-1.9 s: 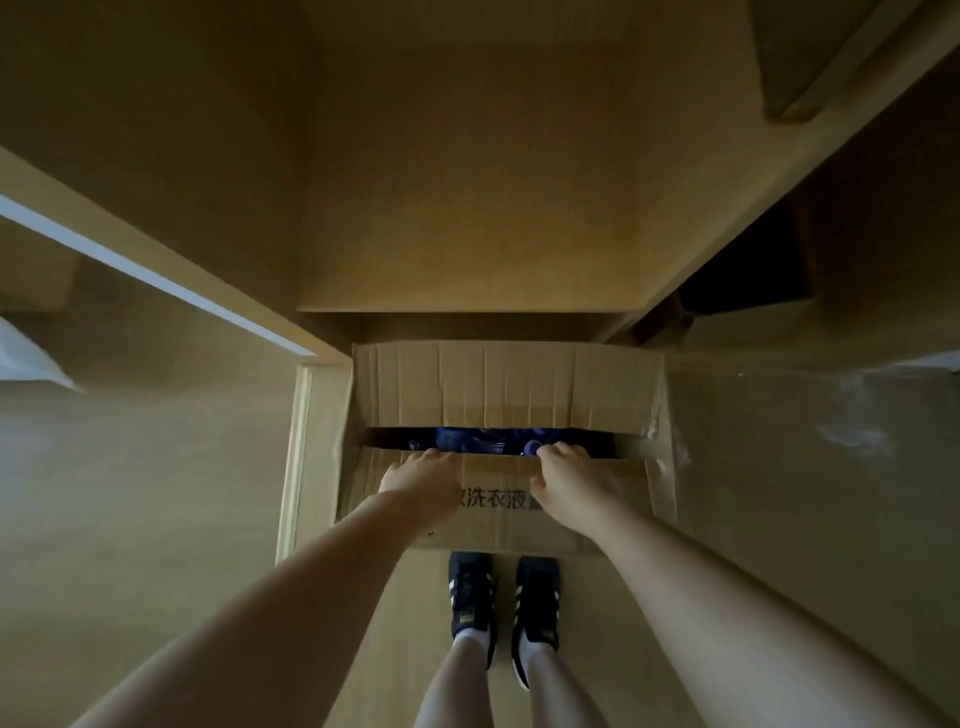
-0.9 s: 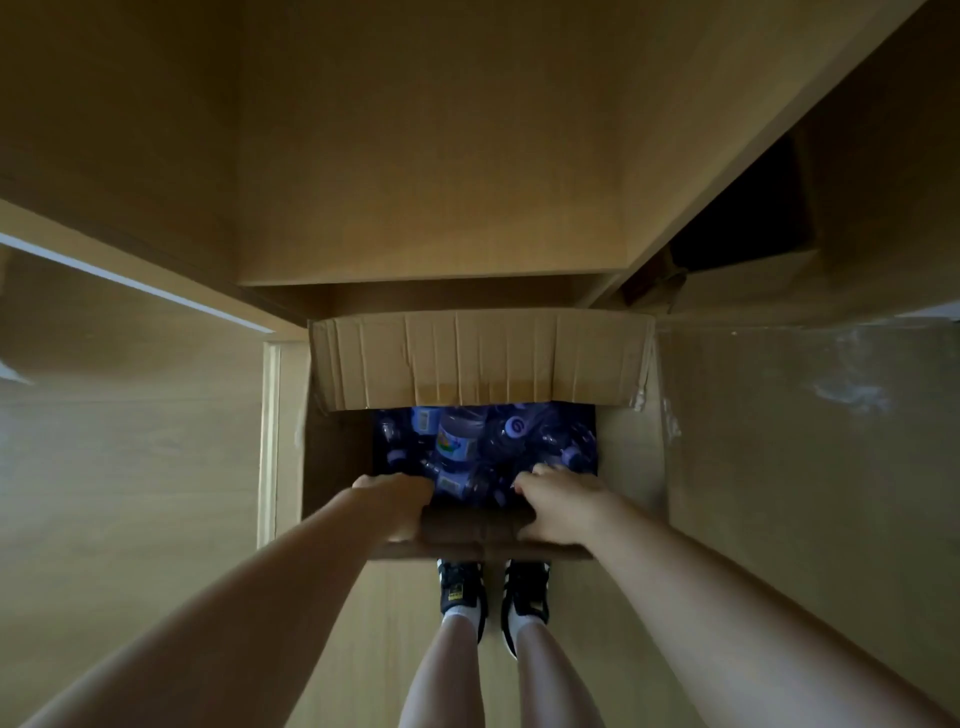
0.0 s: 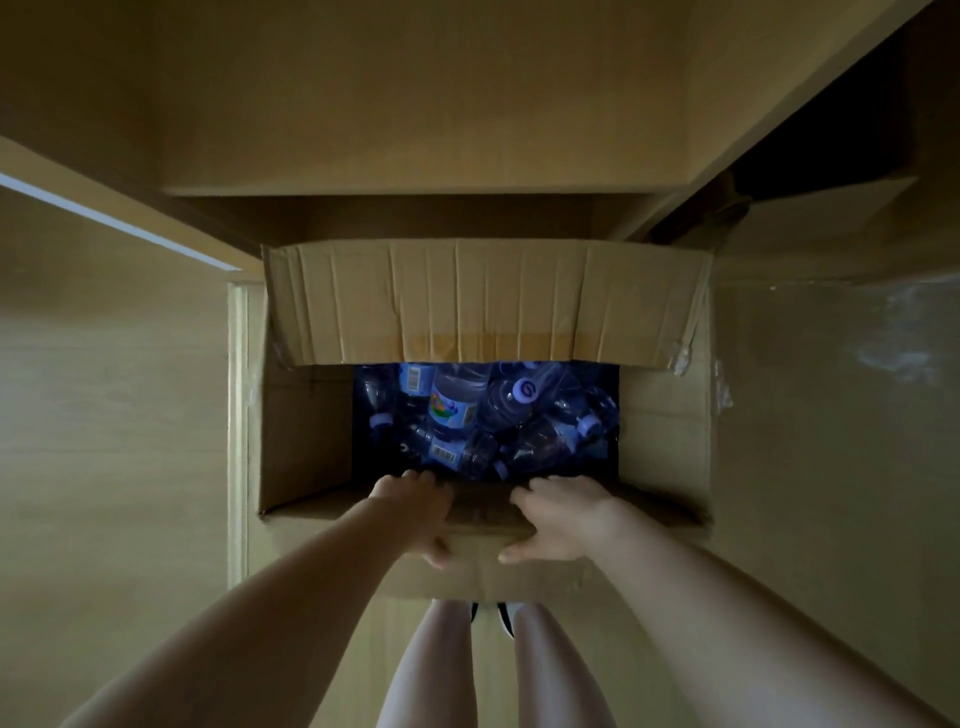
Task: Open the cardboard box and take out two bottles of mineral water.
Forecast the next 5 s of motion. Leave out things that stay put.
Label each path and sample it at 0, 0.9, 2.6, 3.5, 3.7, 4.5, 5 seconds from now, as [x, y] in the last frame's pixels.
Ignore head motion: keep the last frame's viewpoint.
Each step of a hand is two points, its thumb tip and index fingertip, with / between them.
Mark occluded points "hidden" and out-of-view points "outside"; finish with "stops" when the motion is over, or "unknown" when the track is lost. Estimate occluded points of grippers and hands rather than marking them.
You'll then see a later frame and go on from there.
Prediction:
cardboard box: [485, 420] [489, 390] [463, 389] [473, 384] [485, 388] [452, 387] [487, 383]
left hand: [447, 554]/[441, 491] [349, 277]/[334, 186] [273, 361]/[250, 352] [272, 397]/[267, 395] [255, 410]/[244, 403] [549, 466]/[541, 479] [591, 395]/[619, 416]
right hand: [501, 549]/[524, 504] [553, 329]/[570, 252] [284, 471]/[251, 443] [250, 363]/[241, 365] [341, 393]/[316, 372] [601, 444]/[619, 448] [571, 468]/[545, 443]

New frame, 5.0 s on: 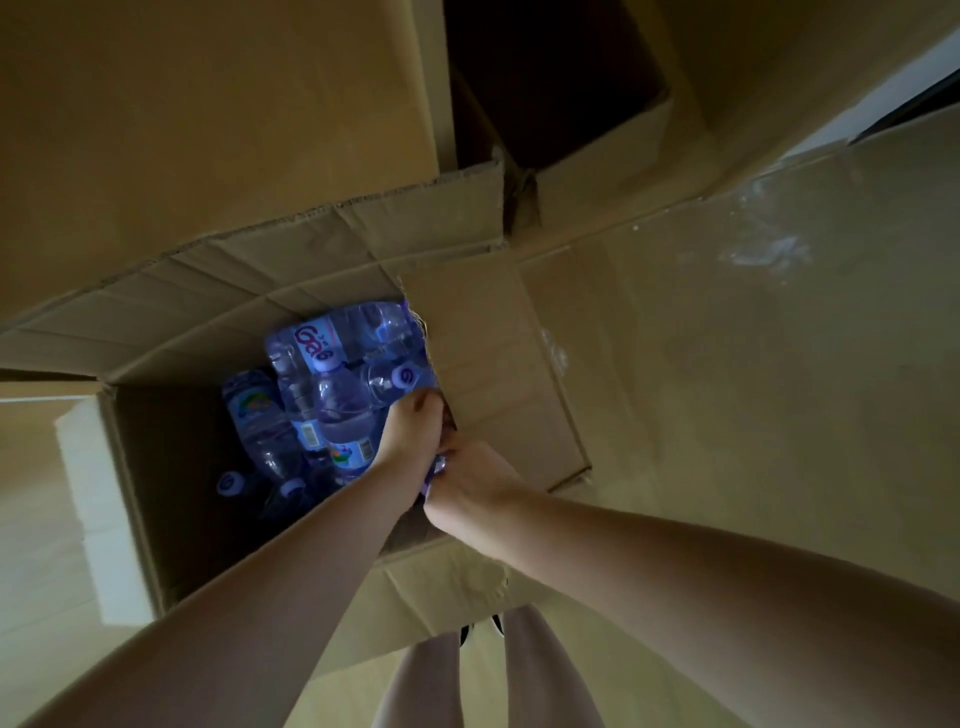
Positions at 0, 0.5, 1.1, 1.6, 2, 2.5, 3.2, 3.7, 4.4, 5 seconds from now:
cardboard box: [330, 428] [373, 404] [378, 395] [352, 428] stops
clear mineral water bottle: [394, 413] [394, 413] [394, 413] [394, 413] [394, 413] [352, 428] [235, 429] [247, 463] [258, 464] [118, 602]
clear mineral water bottle: [346, 420] [346, 420] [346, 420] [346, 420] [346, 420] [346, 420] [346, 420] [346, 420] [345, 416] [185, 550]
left hand: [431, 403]/[457, 414] [552, 366]/[589, 334] [537, 367]/[565, 353] [360, 487]/[376, 458] [306, 464]/[314, 448] [340, 470]/[328, 425] [228, 392]/[272, 400] [267, 440]/[234, 449] [276, 448]/[248, 449] [145, 567]/[153, 551]
right hand: [422, 479]/[404, 462] [573, 399]/[597, 350] [562, 421]/[571, 417] [455, 455]/[441, 434] [389, 425]/[410, 392] [356, 409]/[368, 391] [225, 421]/[237, 429] [357, 476]/[385, 445] [330, 439]/[371, 408] [182, 553]/[200, 533]

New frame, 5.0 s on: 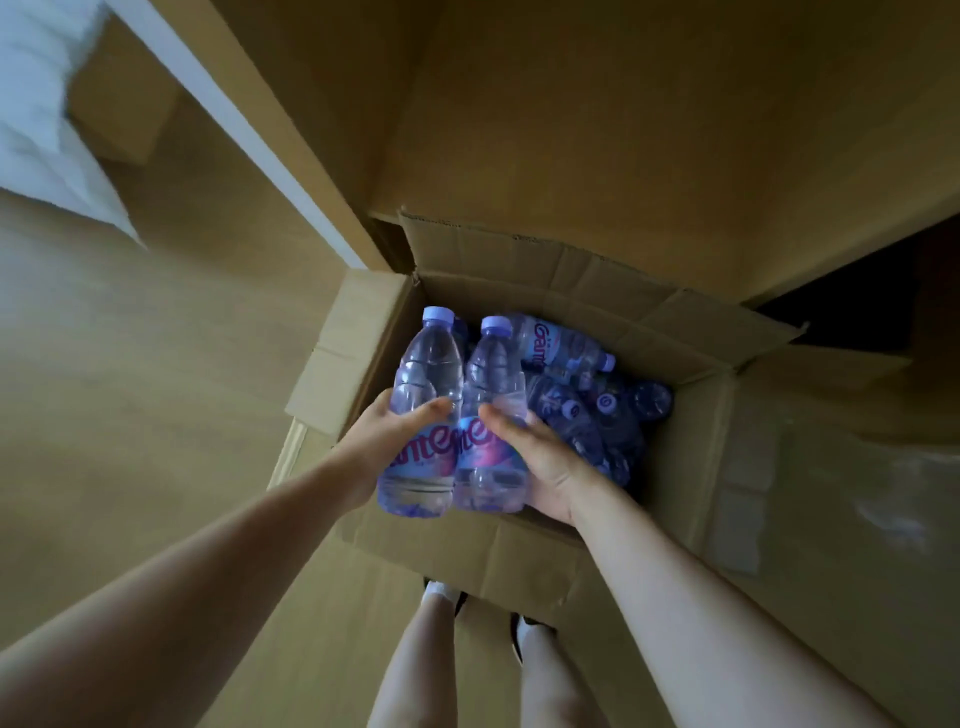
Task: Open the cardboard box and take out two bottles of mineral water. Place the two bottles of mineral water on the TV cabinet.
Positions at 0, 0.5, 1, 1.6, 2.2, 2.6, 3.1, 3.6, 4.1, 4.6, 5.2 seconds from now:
clear mineral water bottle: [423, 416] [37, 474] hidden outside outside outside outside outside outside outside outside
clear mineral water bottle: [492, 417] [159, 454] hidden hidden hidden outside outside outside outside outside outside
left hand: [458, 409]/[445, 401] [83, 483]/[17, 423] unknown
right hand: [475, 416]/[471, 411] [115, 442]/[241, 385] unknown

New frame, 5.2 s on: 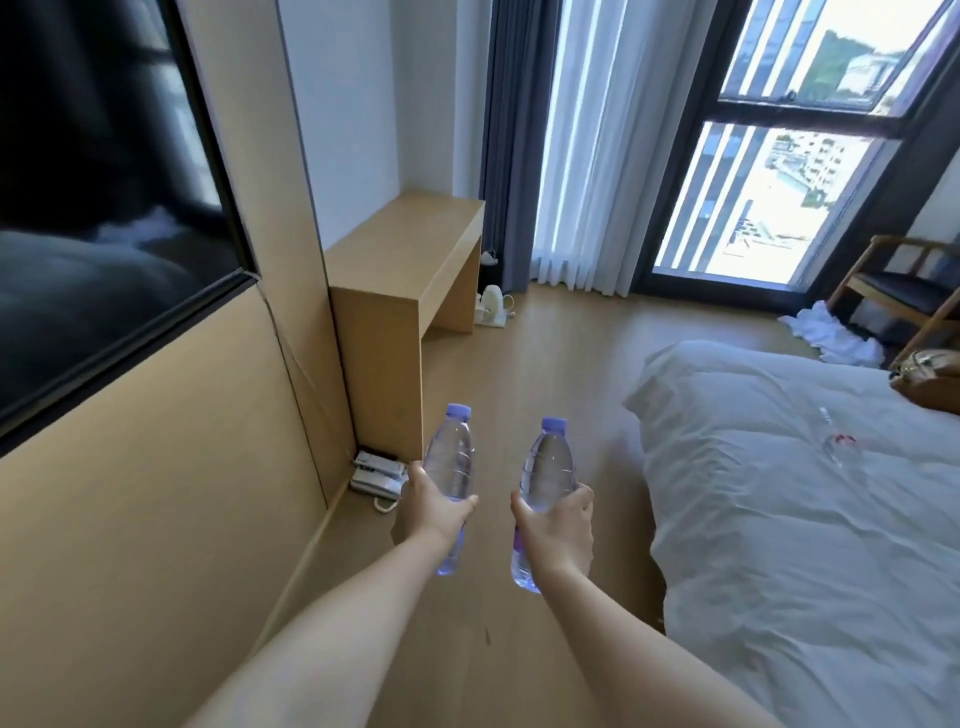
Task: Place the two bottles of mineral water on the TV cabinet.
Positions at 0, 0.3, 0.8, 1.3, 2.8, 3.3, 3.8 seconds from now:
clear mineral water bottle: [447, 486] [461, 375] [489, 286] [456, 253] [357, 224] [333, 220] [317, 219]
clear mineral water bottle: [545, 503] [533, 389] [539, 290] [491, 250] [366, 216] [345, 207] [327, 215]
left hand: [475, 492]/[425, 470] [482, 386]/[445, 372] [502, 295]/[467, 290] [466, 261]/[440, 264] [360, 240]/[335, 239] [330, 238]/[328, 240] [319, 242]/[314, 237]
right hand: [519, 488]/[565, 492] [513, 383]/[547, 389] [524, 292]/[545, 295] [478, 259]/[493, 257] [368, 235]/[350, 231] [340, 226]/[341, 227] [325, 235]/[313, 226]

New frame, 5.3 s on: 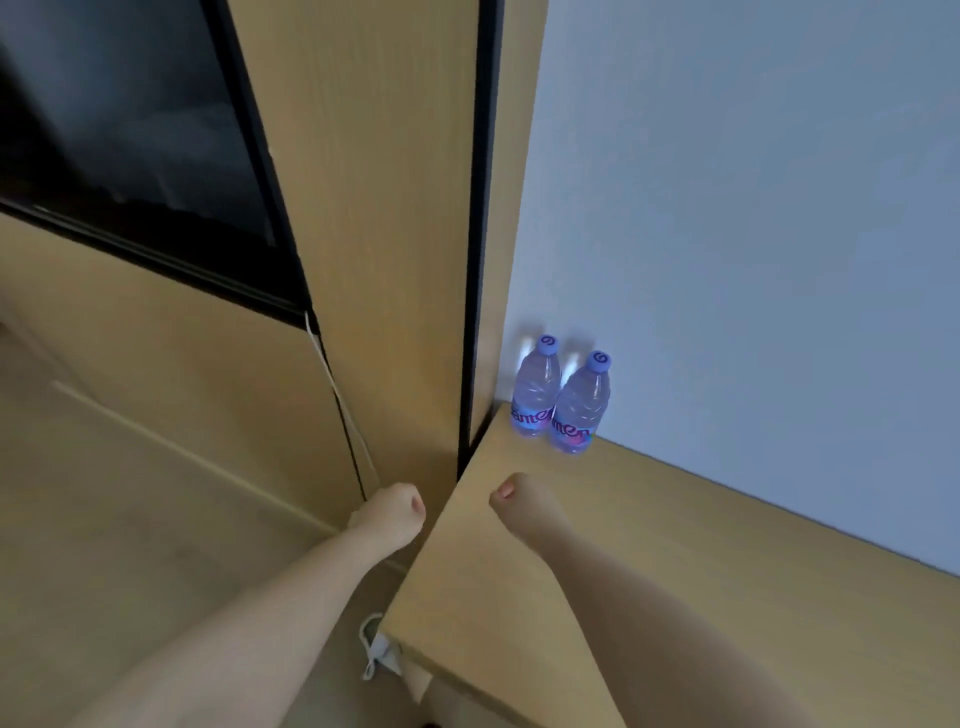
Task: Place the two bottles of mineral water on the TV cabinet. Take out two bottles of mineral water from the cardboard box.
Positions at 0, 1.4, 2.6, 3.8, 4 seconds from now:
left hand: [417, 500]/[422, 512] outside outside outside outside
right hand: [495, 496]/[498, 501] outside outside outside outside

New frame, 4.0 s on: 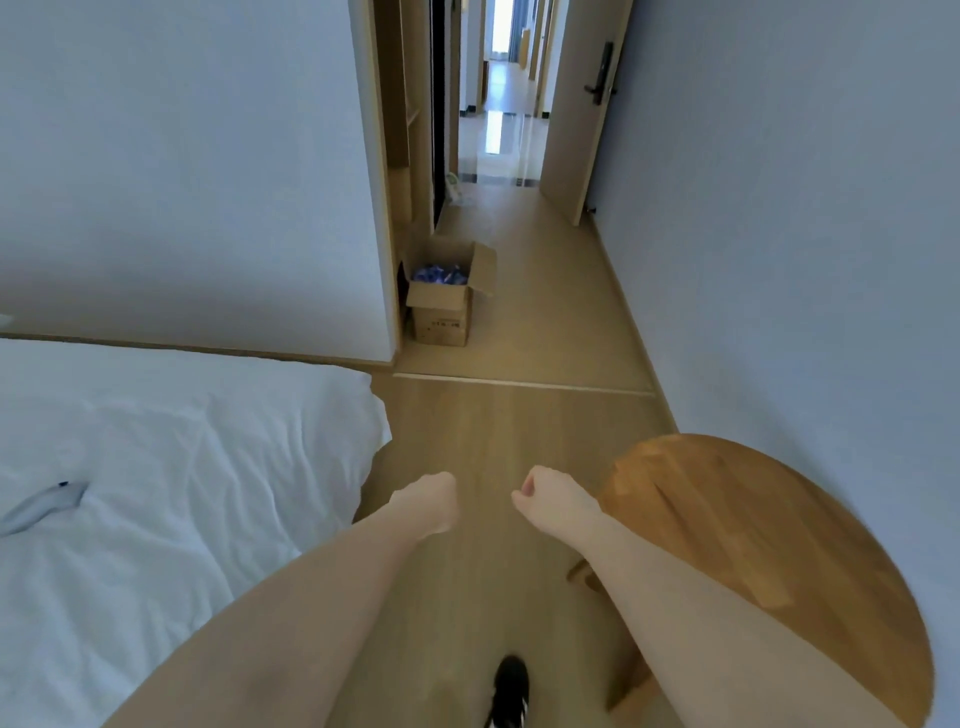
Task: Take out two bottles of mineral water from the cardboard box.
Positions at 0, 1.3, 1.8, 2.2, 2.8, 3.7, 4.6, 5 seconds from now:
left hand: [439, 496]/[445, 509] [469, 228]/[472, 232] unknown
right hand: [514, 490]/[526, 495] [506, 226]/[510, 234] unknown

